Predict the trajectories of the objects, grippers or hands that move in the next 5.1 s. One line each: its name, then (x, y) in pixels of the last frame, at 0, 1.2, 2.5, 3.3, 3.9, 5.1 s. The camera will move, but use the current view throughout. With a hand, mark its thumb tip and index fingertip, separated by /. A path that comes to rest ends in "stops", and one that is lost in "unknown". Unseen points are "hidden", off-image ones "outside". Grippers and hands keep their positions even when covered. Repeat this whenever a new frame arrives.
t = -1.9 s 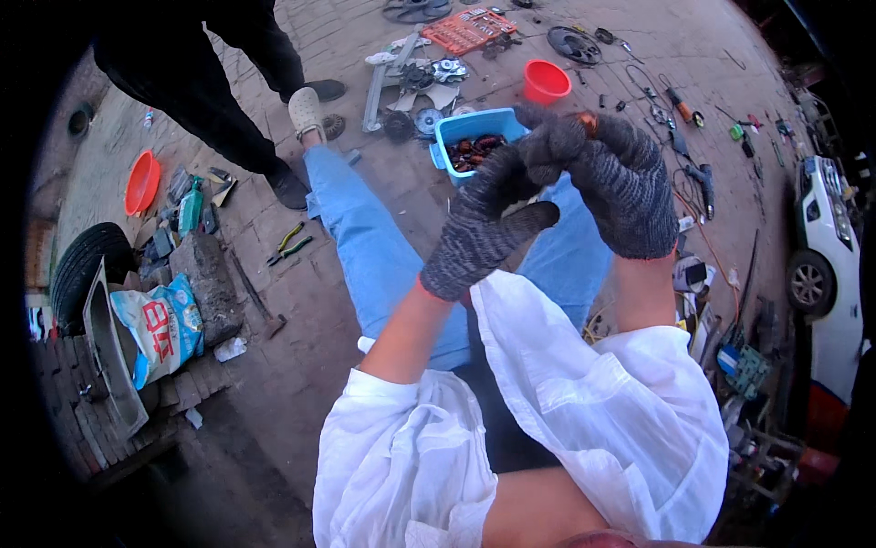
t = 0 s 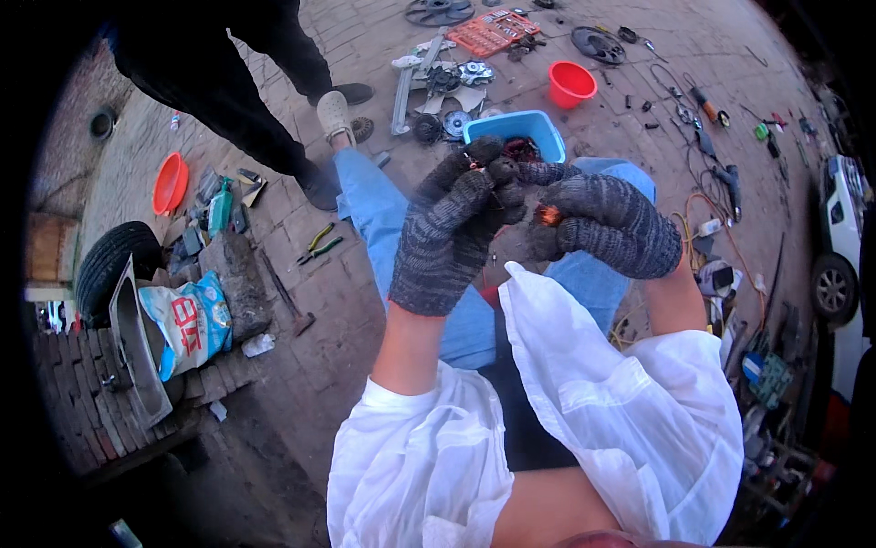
small motor rotor with metal shaft: (478, 169) (492, 192) (490, 179) (504, 171) (531, 156) (522, 155)
coil of copper wire: (549, 215) (626, 275) (564, 218) (595, 116) (648, 75) (559, 177)
left hand: (475, 179)/(489, 146) (502, 220)/(491, 163) (483, 192)/(486, 141) (497, 189)/(493, 140) (541, 194)/(523, 135) (512, 167)/(520, 152)
right hand: (562, 241)/(537, 209) (655, 282)/(628, 267) (549, 230)/(546, 211) (691, 148)/(599, 78) (750, 147)/(637, 33) (562, 201)/(567, 178)

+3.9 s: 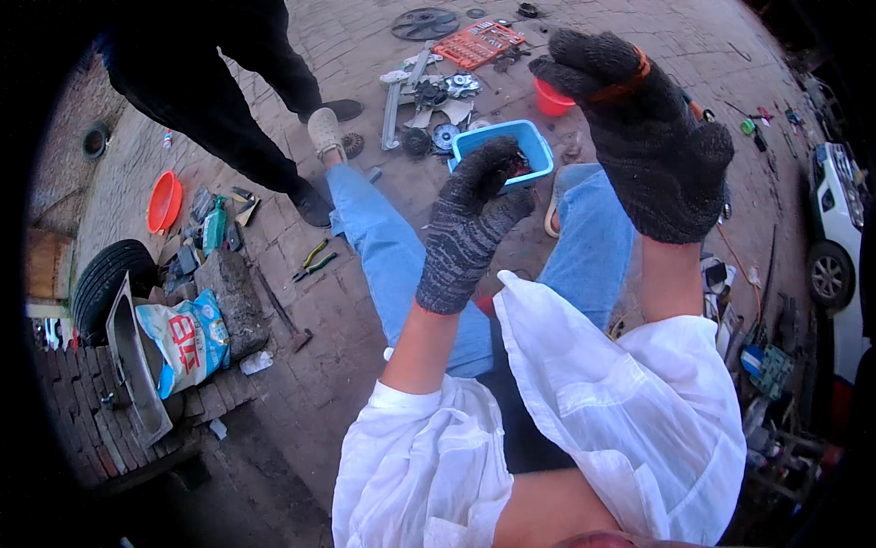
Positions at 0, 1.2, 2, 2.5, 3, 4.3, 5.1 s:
small motor rotor with metal shaft: (517, 164) (508, 164) (514, 164) (481, 191) (468, 190) (466, 213) (429, 211)
coil of copper wire: (624, 79) (545, 183) (610, 88) (596, 116) (607, 169) (568, 67) (650, 164)
left hand: (529, 201)/(508, 145) (499, 176)/(507, 161) (477, 189)/(497, 160) (476, 192)/(482, 155) (463, 206)/(452, 165) (485, 240)/(467, 184) (420, 235)/(401, 188)
right hand: (726, 139)/(613, 39) (550, 207)/(553, 184) (705, 112)/(589, 56) (753, 163)/(629, 118) (753, 215)/(636, 168) (756, 89)/(610, 33) (793, 241)/(720, 154)

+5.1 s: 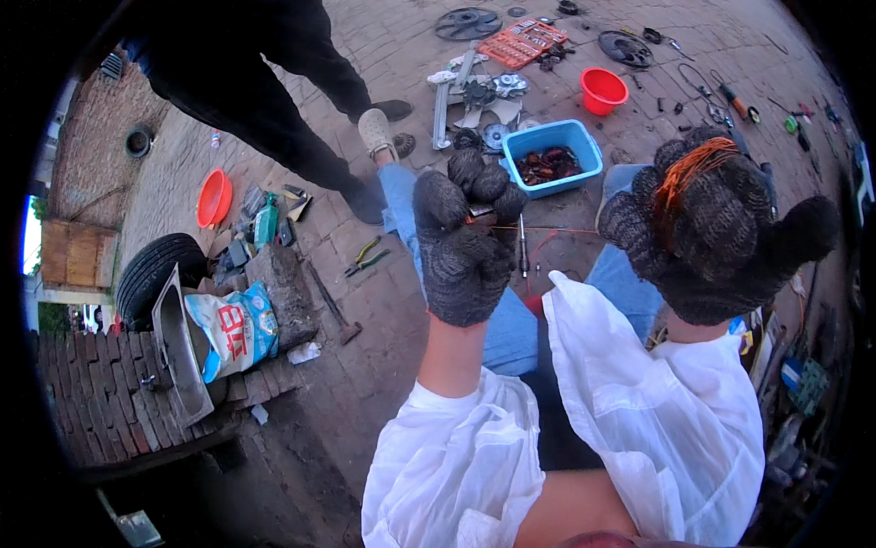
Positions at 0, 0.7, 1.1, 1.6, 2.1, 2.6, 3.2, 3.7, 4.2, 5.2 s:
small motor rotor with metal shaft: (478, 212) (498, 214) (514, 201) (517, 199) (455, 202) (485, 193) (475, 209) (496, 200) (563, 256) (616, 218)
coil of copper wire: (688, 167) (751, 131) (757, 118) (766, 117) (796, 157) (818, 125) (803, 69) (820, 89) hidden hidden
left hand: (469, 234)/(452, 190) (506, 237)/(467, 202) (524, 219)/(509, 169) (516, 218)/(517, 176) (466, 225)/(451, 172) (500, 209)/(482, 167) (485, 235)/(476, 175) (509, 225)/(504, 180) (551, 263)/(564, 217) (621, 237)/(626, 200)
right hand: (827, 249)/(753, 157) (847, 253)/(793, 147) (852, 243)/(800, 138) (850, 241)/(799, 135) (856, 252)/(811, 147) unknown

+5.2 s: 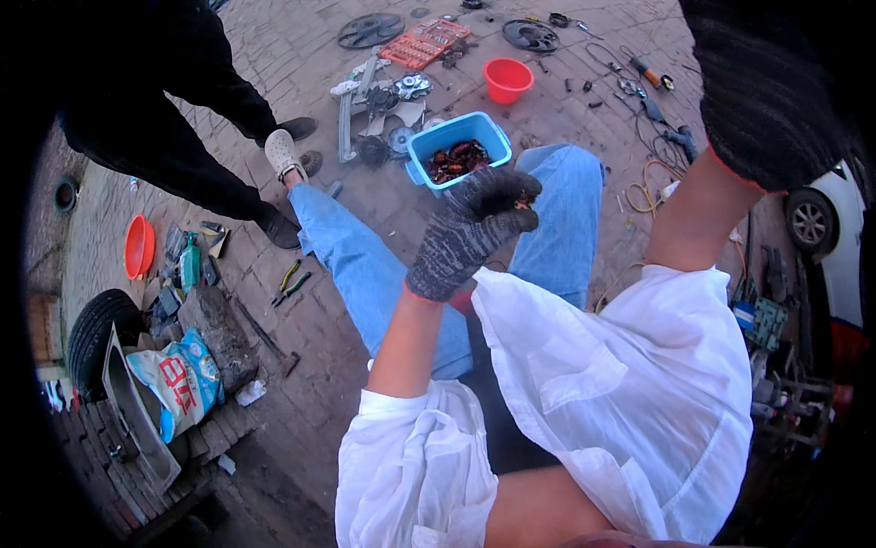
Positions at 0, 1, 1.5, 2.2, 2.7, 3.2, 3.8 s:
small motor rotor with metal shaft: (521, 204) (395, 171) (379, 171) (381, 202) (383, 217) (368, 216) (349, 215)
coil of copper wire: hidden hidden hidden hidden hidden (576, 267) (710, 54)
left hand: (529, 223)/(530, 184) (399, 185)/(384, 155) (366, 188)/(364, 160) (379, 246)/(385, 219) (382, 225)/(379, 204) (373, 229)/(371, 213) (352, 219)/(345, 196)

